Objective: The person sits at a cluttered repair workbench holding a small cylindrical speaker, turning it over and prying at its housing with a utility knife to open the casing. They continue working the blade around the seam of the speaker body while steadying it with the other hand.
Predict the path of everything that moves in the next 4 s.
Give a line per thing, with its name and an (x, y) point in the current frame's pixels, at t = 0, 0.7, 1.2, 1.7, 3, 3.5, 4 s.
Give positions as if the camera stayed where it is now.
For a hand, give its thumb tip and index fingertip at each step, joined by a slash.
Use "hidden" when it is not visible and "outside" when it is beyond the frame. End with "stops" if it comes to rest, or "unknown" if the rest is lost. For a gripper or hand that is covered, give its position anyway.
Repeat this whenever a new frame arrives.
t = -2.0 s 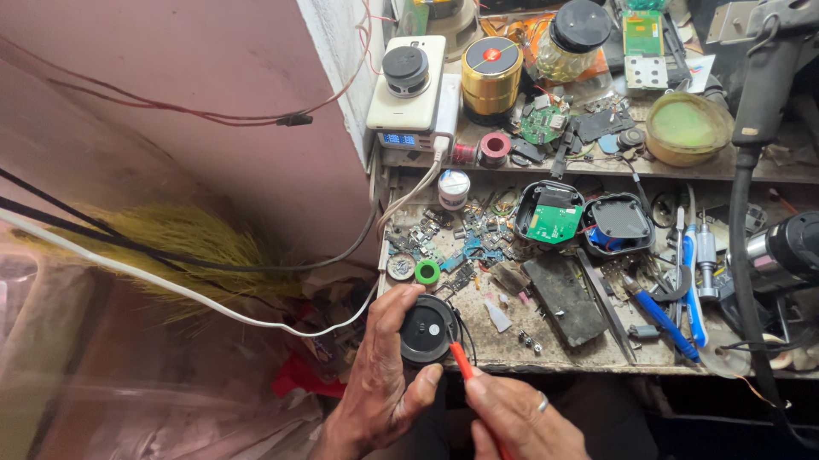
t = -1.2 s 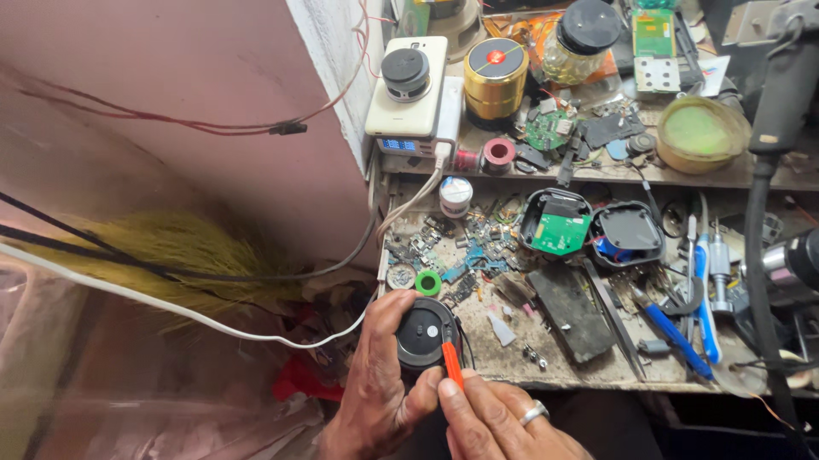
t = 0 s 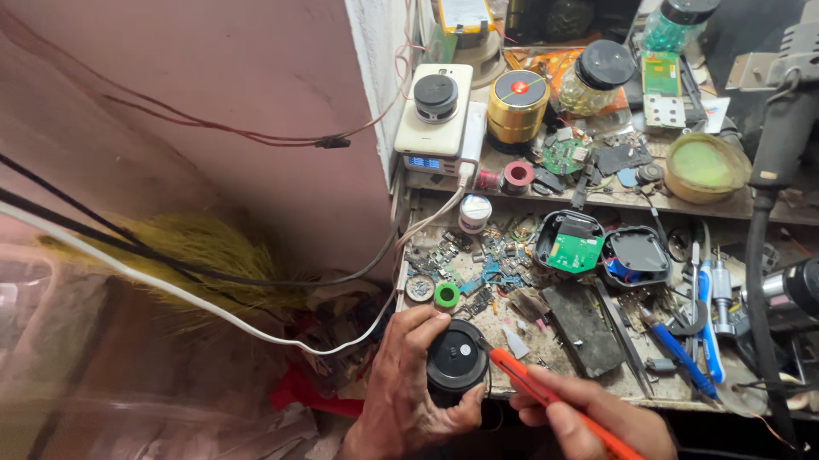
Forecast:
orange utility knife: (563, 409) (579, 407) (557, 409) (569, 382) (593, 416) (568, 409) (559, 399)
left hand: (478, 384)/(445, 314) (472, 383)/(454, 304) (471, 383)/(451, 303) (468, 385)/(448, 300) (470, 389)/(486, 332) (479, 375)/(477, 332) (479, 375)/(473, 332)
right hand: (560, 408)/(542, 376) (580, 398)/(555, 368) (552, 404)/(535, 373) (574, 378)/(539, 359) (594, 424)/(581, 385) (582, 428)/(570, 390) (571, 417)/(562, 383)

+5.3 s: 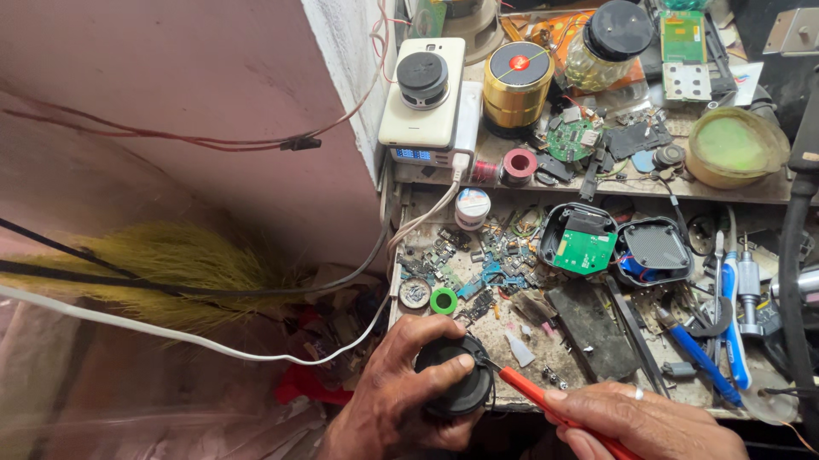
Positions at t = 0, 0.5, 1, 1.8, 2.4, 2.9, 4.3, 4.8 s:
small black cylindrical speaker: (453, 378) (453, 379) (452, 379) (451, 382) (454, 399) (452, 411) (459, 404) (468, 392)
orange utility knife: (567, 417) (577, 421) (577, 420) (636, 424) outside outside (643, 454) (605, 453)
left hand: (476, 405)/(468, 362) (476, 403)/(468, 365) (475, 409)/(467, 366) (469, 416)/(472, 367) (468, 430)/(472, 367) (498, 439)/(424, 374) (460, 455)/(450, 326) (498, 426)/(472, 339)
right hand: (565, 421)/(556, 389) (575, 428)/(558, 395) (573, 425)/(556, 393) (646, 426)/(625, 391) outside outside (639, 446)/(596, 388) (582, 431)/(557, 379)

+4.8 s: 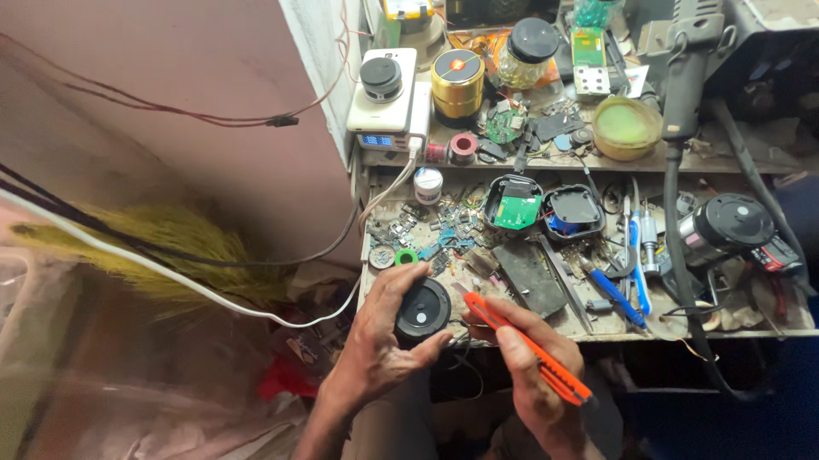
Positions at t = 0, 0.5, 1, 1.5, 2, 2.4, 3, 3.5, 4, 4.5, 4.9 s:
orange utility knife: (529, 350) (522, 364) (496, 375) (508, 371) (520, 360) (522, 340) (469, 378) (510, 375) (524, 371) (525, 367) (521, 345)
right hand: (510, 334)/(493, 302) (496, 341)/(485, 309) (475, 350)/(468, 316) (485, 344)/(477, 311) (493, 339)/(478, 310) (509, 326)/(479, 305) (458, 359)/(451, 325) (488, 353)/(477, 319) (495, 349)/(483, 318) (498, 345)/(481, 318) (507, 332)/(477, 313)

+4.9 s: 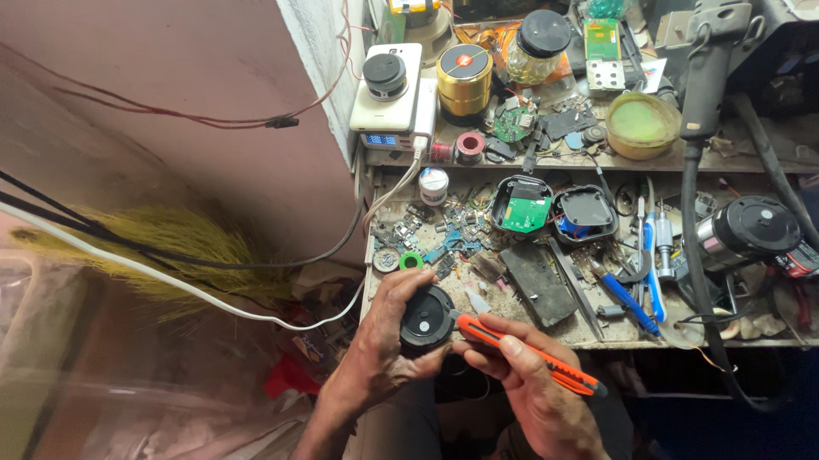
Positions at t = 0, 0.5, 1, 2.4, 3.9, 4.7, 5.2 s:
orange utility knife: (529, 354) (477, 395) (528, 376) (524, 358) (547, 387) (531, 357) (528, 358)
left hand: (442, 344)/(426, 273) (442, 347)/(424, 272) (444, 343)/(424, 273) (443, 344)/(423, 271) (445, 348)/(443, 310) (446, 348)/(442, 305) (448, 346)/(433, 297)
right hand: (514, 340)/(484, 319) (472, 369)/(462, 342) (507, 355)/(493, 326) (514, 347)/(487, 324) (521, 370)/(513, 341) (496, 343)/(493, 321) (490, 342)/(490, 317)

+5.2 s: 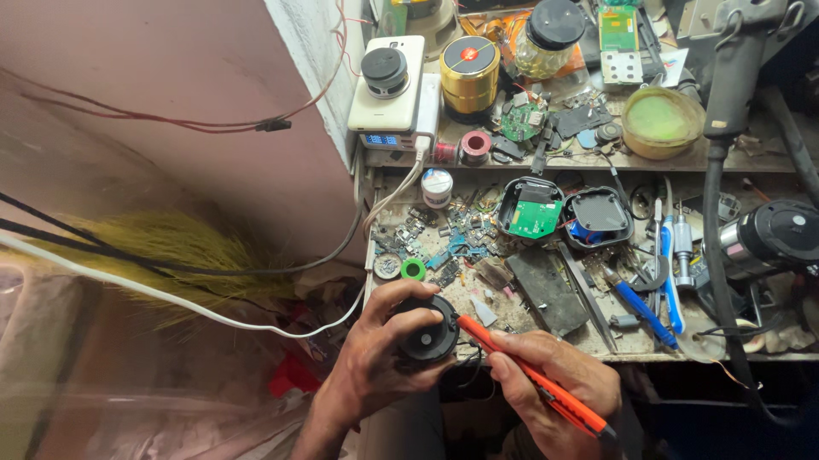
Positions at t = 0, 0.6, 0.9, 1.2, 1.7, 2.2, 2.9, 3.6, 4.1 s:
orange utility knife: (536, 378) (533, 396) (567, 381) (558, 366) (554, 350) (541, 345) (553, 370) (513, 405) (540, 354)
left hand: (451, 362)/(435, 313) (449, 365)/(451, 319) (447, 365)/(441, 322) (446, 365)/(443, 320) (449, 374)/(419, 295) (449, 380)/(412, 297) (447, 375)/(415, 300) (448, 377)/(417, 298) (447, 386)/(408, 284)
right hand: (496, 359)/(496, 332) (497, 375)/(498, 353) (524, 366)/(531, 342) (522, 359)/(528, 334) (530, 340)/(519, 320) (544, 339)/(510, 309) (550, 364)/(528, 330) (497, 396)/(489, 362) (542, 350)/(509, 327)

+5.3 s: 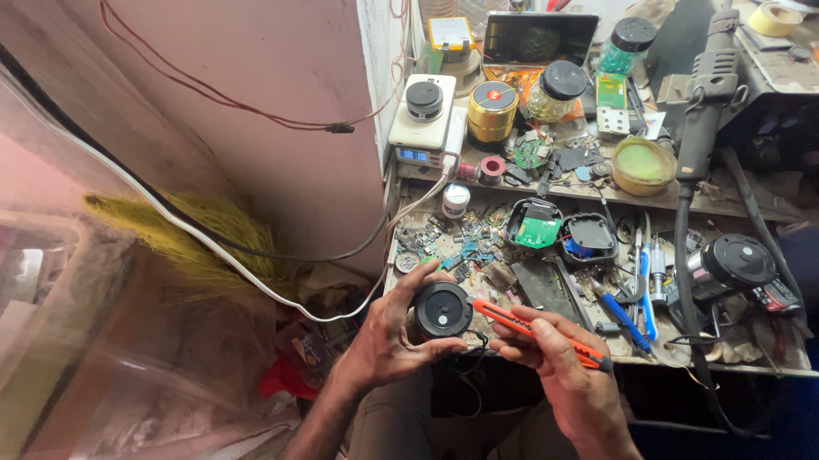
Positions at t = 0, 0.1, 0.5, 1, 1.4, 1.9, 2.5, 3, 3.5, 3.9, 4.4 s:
orange utility knife: (540, 333) (538, 339) (531, 325) (505, 374) (536, 359) (528, 355) (540, 315) (537, 317) (535, 352) (518, 366) (545, 328)
left hand: (461, 352)/(433, 257) (461, 350)/(431, 256) (460, 351)/(430, 255) (463, 350)/(433, 254) (461, 350)/(431, 254) (462, 349)/(428, 252) (459, 350)/(428, 251) (461, 352)/(452, 273) (461, 353)/(450, 273) (462, 353)/(451, 274) (460, 352)/(434, 252)
right hand: (544, 325)/(514, 310) (538, 333)/(514, 316) (543, 317)/(511, 306) (494, 376)/(486, 341) (525, 351)/(516, 322) (520, 350)/(508, 323) (542, 308)/(510, 299) (542, 307)/(508, 301) (524, 347)/(512, 320) (507, 352)/(502, 329) (547, 321)/(516, 309)

